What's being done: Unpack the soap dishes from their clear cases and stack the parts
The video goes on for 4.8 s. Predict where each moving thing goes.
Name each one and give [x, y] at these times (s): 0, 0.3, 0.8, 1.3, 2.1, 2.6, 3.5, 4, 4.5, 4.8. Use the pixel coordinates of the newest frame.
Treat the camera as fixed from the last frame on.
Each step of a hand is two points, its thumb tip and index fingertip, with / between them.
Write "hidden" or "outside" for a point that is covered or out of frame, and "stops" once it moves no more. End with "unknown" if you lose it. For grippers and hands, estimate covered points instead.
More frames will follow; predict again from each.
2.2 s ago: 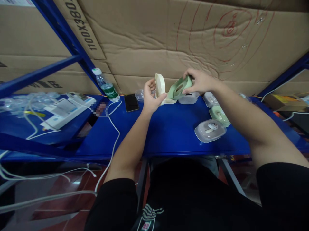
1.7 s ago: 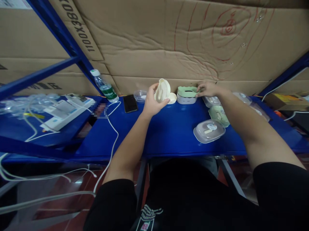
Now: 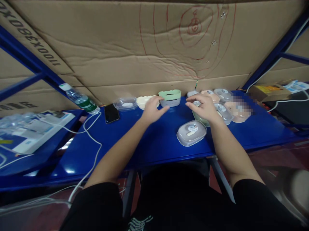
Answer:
clear plastic lid: [192, 132] [194, 131] [179, 120] [172, 107] [125, 95] [127, 101] [128, 100] [126, 101] stops
grey soap dish base: [192, 135] [195, 134] [180, 124] [181, 109] [179, 111] [174, 116] [174, 116] [172, 117] [172, 116] [167, 115]
left hand: [167, 109]/[165, 101] [195, 149]/[192, 120] [175, 133]/[177, 112] [174, 122]/[172, 102] [131, 95]/[117, 88] [134, 104]/[124, 96] [125, 103]/[126, 95] [132, 106]/[136, 100] [160, 110]/[157, 97] [173, 124]/[170, 103]
right hand: [186, 103]/[185, 102] [186, 102]/[186, 103] [189, 99]/[187, 95] [175, 110]/[180, 88] [173, 117]/[179, 90] [168, 125]/[172, 95] [168, 126]/[171, 96] [167, 128]/[169, 98] [167, 128]/[171, 96] [167, 130]/[166, 101]

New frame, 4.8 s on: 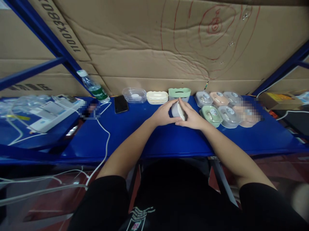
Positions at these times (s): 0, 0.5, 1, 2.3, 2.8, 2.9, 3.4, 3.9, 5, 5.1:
grey soap dish base: [176, 111] [173, 113] [175, 115] [175, 114] [169, 94] [173, 85] [177, 88] [180, 90] stops
cream drain insert: [181, 111] [176, 108] [180, 96] [155, 95] stops
clear plastic lid: [211, 114] [211, 114] [211, 114] [211, 114] [211, 114] [211, 114] [211, 114] [211, 114] [184, 115] [183, 115]
green soap dish base: [211, 117] [211, 117] [211, 117] [211, 117] [211, 117] [211, 117] [211, 117] [211, 117] [185, 119] [185, 119]
left hand: [181, 120]/[179, 100] [174, 114]/[174, 97] [170, 108]/[166, 111] [173, 119]/[164, 115] [168, 100]/[162, 92] [168, 98]/[160, 86] [165, 106]/[164, 99] [164, 106]/[162, 100] [179, 125]/[179, 108] [180, 127]/[180, 107]
right hand: [175, 126]/[176, 97] [177, 117]/[172, 106] [186, 101]/[180, 97] [162, 95]/[161, 92] [176, 100]/[175, 99] [180, 93]/[179, 93] [184, 91]/[180, 88] [199, 95]/[201, 84] [183, 123]/[179, 103] [181, 123]/[178, 102]

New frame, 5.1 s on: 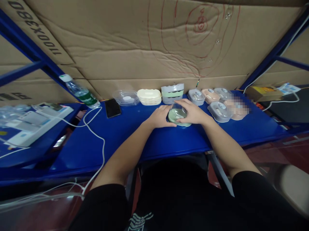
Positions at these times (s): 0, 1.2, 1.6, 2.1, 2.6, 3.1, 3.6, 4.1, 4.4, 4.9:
clear plastic lid: [178, 114] [127, 95] stops
green soap dish base: [180, 117] [176, 118] [175, 117] [175, 105] [174, 105] [190, 93] [187, 94] [189, 77] [178, 78] [177, 82]
cream drain insert: hidden hidden hidden hidden [168, 105] [150, 89] [148, 92] stops
left hand: [176, 126]/[174, 106] [126, 101]/[121, 92] [128, 98]/[113, 85] [175, 110]/[169, 94] [171, 111]/[171, 96] [151, 98]/[149, 84] [164, 80]/[162, 79] [182, 89]/[183, 84] [174, 83]/[178, 79] [175, 86]/[181, 79]
right hand: [176, 122]/[172, 101] [172, 116]/[173, 96] [173, 127]/[170, 106] [173, 114]/[175, 94] [175, 116]/[175, 90] [196, 92]/[188, 83] [184, 99]/[192, 82] [179, 102]/[194, 79] [184, 105]/[191, 92] [187, 104]/[193, 94]

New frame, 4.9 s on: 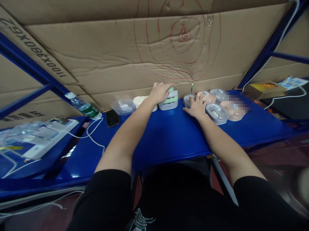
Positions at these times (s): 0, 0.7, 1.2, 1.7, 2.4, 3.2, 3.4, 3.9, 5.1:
clear plastic lid: [189, 99] [189, 99] [187, 98] [162, 107] [174, 108] [173, 105] [145, 82] [114, 98] [122, 105]
grey soap dish base: [188, 103] [189, 103] [187, 101] [159, 111] [163, 123] [171, 125] [154, 110] [124, 105] [160, 112]
cream drain insert: hidden hidden hidden hidden hidden [169, 124] [151, 110] [121, 105] [157, 111]
left hand: [168, 92]/[174, 84] [174, 90]/[177, 82] [166, 91]/[166, 86] [167, 116]/[163, 99] [171, 135]/[175, 110] [171, 136]/[174, 108] [161, 125]/[148, 93] [134, 113]/[116, 94] [165, 122]/[155, 96]
right hand: [183, 108]/[189, 97] [184, 108]/[189, 97] [187, 103]/[191, 94] [167, 116]/[169, 96] [185, 94]/[173, 99] [185, 91]/[172, 98] [186, 91]/[174, 97] [180, 95]/[170, 105] [164, 128]/[164, 103]

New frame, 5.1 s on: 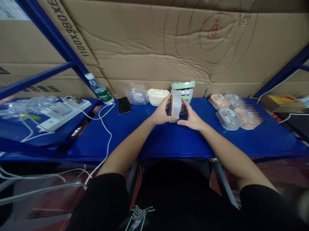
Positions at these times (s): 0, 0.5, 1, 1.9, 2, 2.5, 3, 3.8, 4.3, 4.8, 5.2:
grey soap dish base: [176, 107] [188, 105] [196, 96] [198, 97] [199, 95] [189, 75] [187, 80] [181, 81] [181, 81] [173, 84] [185, 79]
cream drain insert: [171, 106] [172, 103] [162, 89] [172, 91] stops
clear plastic lid: [229, 117] [229, 117] [229, 117] [229, 117] [229, 117] [229, 117] [229, 117] [201, 115] [186, 118] stops
grey soap dish base: [229, 121] [229, 121] [229, 121] [229, 121] [229, 121] [229, 121] [229, 121] [201, 121] [186, 123] [183, 122] [184, 122]
left hand: [177, 118]/[171, 90] [175, 113]/[170, 87] [159, 99]/[163, 86] [199, 112]/[202, 101] [196, 108]/[202, 96] [189, 79]/[190, 73] [190, 85]/[189, 76] [188, 126]/[191, 109] [183, 130]/[183, 109] [167, 92]/[166, 82] [177, 83]/[181, 76]
right hand: [176, 123]/[178, 99] [187, 112]/[187, 94] [199, 99]/[192, 90] [184, 111]/[203, 88] [185, 110]/[212, 85] [182, 110]/[192, 89] [180, 113]/[181, 102] [189, 122]/[188, 103] [183, 129]/[177, 109] [182, 127]/[177, 108] [181, 128]/[178, 109]

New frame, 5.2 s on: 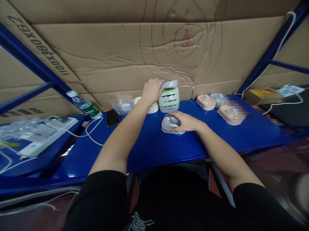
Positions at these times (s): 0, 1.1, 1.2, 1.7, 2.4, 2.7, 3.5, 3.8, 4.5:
clear plastic lid: [172, 123] [171, 112] [169, 111] [121, 94] [119, 103] stops
grey soap dish base: [172, 126] [173, 128] [173, 128] [173, 128] [171, 126] [171, 122] [187, 97] [193, 101] [190, 101]
cream drain insert: hidden hidden hidden hidden hidden hidden [150, 92] [148, 96] [139, 100]
left hand: [162, 90]/[165, 82] [177, 118]/[175, 114] [173, 115]/[172, 112] [119, 97]/[121, 92] [135, 105]/[135, 97] [165, 120]/[160, 107] [155, 105]/[149, 86] [147, 104]/[148, 92] [160, 106]/[162, 101]
right hand: [172, 132]/[166, 114] [166, 123]/[179, 94] [166, 125]/[181, 95] [170, 115]/[180, 90] [172, 136]/[167, 117] [173, 129]/[168, 112] [193, 95]/[183, 93] [201, 95]/[193, 96] [198, 96]/[193, 98]

